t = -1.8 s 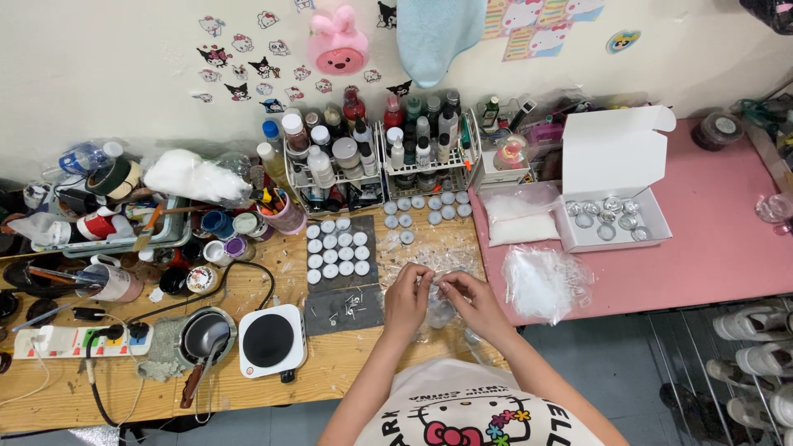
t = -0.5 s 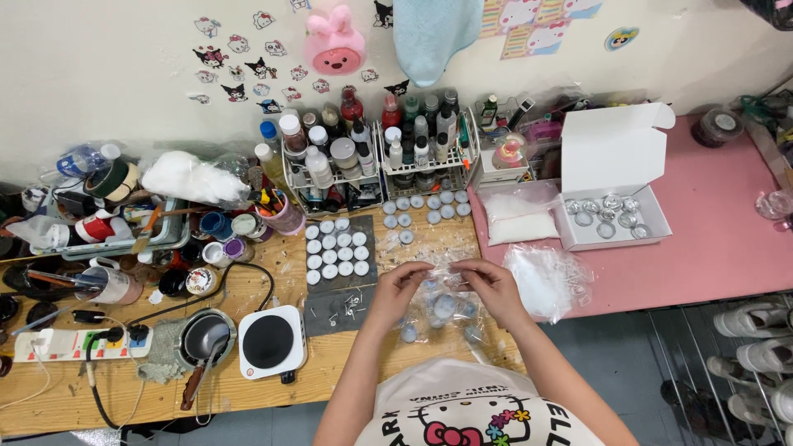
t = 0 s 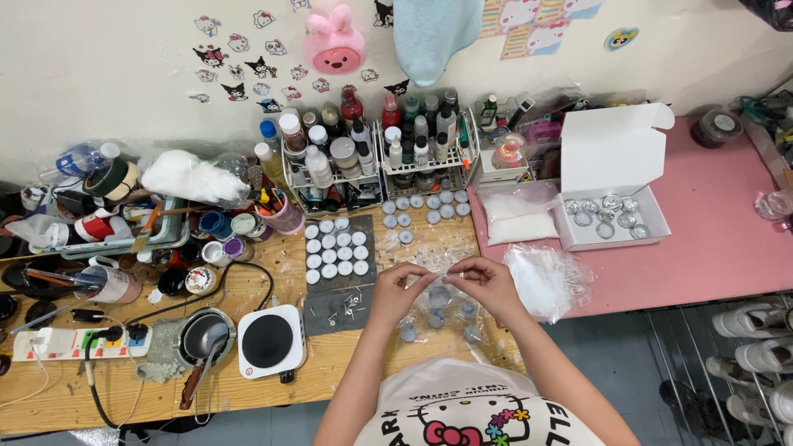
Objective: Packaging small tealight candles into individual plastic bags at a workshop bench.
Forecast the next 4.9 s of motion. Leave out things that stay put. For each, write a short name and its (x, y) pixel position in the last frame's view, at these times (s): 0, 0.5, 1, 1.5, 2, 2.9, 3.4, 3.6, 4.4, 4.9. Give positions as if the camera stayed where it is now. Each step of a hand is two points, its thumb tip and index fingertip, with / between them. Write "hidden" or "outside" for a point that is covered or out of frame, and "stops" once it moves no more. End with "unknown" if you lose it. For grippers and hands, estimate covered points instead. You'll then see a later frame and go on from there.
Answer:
clear plastic bag with tealight inside: (440, 296) (440, 296) (446, 325) (440, 341) (440, 337) hidden hidden hidden (441, 345) (441, 345)
small clear plastic bag: hidden hidden hidden hidden hidden (524, 304) (527, 302) (518, 305) (455, 304) (445, 310)
left hand: (428, 277)/(430, 275) (432, 278)/(435, 273) (435, 314)/(436, 311) (433, 340)/(430, 339) (432, 339)/(423, 340) (512, 312)/(503, 314) (532, 302)/(527, 313) (519, 289)/(518, 292) (451, 291)/(449, 286) (435, 307)/(435, 300)
right hand: (455, 280)/(454, 271) (456, 286)/(451, 264) (460, 309)/(458, 302) (444, 333)/(448, 332) (445, 334)/(457, 335) (532, 303)/(549, 312) (538, 309)/(535, 309) (535, 310)/(532, 310) (471, 287)/(465, 281) (461, 281)/(454, 281)

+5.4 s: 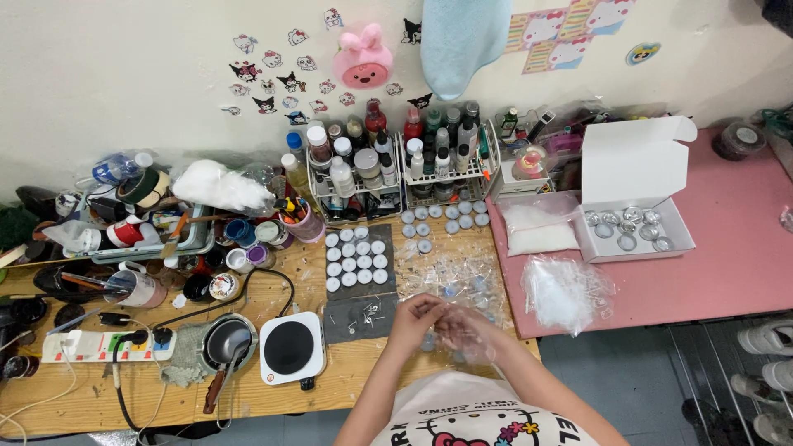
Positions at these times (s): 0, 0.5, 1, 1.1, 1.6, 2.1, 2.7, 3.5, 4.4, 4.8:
small clear plastic bag: (456, 327) (448, 324) (442, 320) (444, 319) (451, 318) (444, 309) (427, 297) (427, 297) (431, 298) (435, 299)
pale blue tealight candle: (452, 227) (452, 227) (452, 227) (452, 227) (452, 227) (452, 227) (452, 227) (454, 229) (432, 278) (437, 281)
left hand: (447, 312)/(448, 309) (441, 308)/(434, 301) (430, 304)/(417, 295) (433, 302)/(419, 292) (443, 308)/(438, 299) (433, 297)/(437, 289) (417, 285)/(419, 278) (418, 286)/(419, 279) (424, 291)/(416, 275) (428, 294)/(420, 275)
right hand: (447, 303)/(439, 314) (450, 304)/(445, 301) (447, 311)/(443, 301) (447, 308)/(443, 300) (451, 296)/(449, 297) (449, 289)/(444, 285) (449, 246)/(457, 220) (450, 242)/(452, 224) (442, 286)/(417, 271) (443, 290)/(429, 268)

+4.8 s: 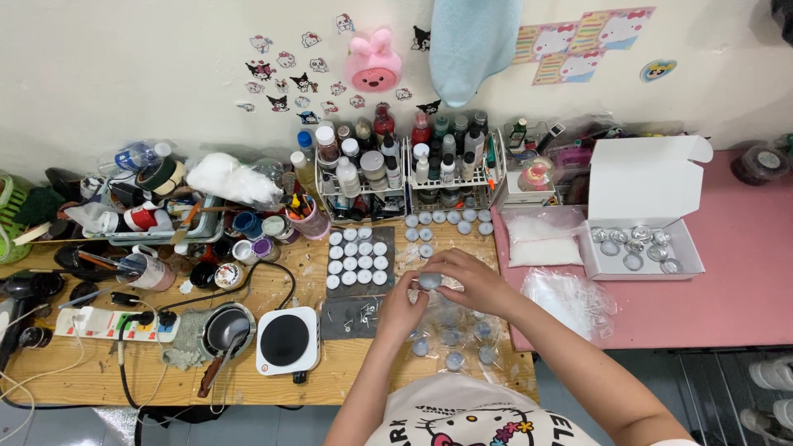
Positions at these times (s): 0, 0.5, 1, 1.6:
left hand: (425, 295)/(419, 276) (426, 296)/(419, 280) (425, 295)/(417, 275) (431, 297)/(428, 294)

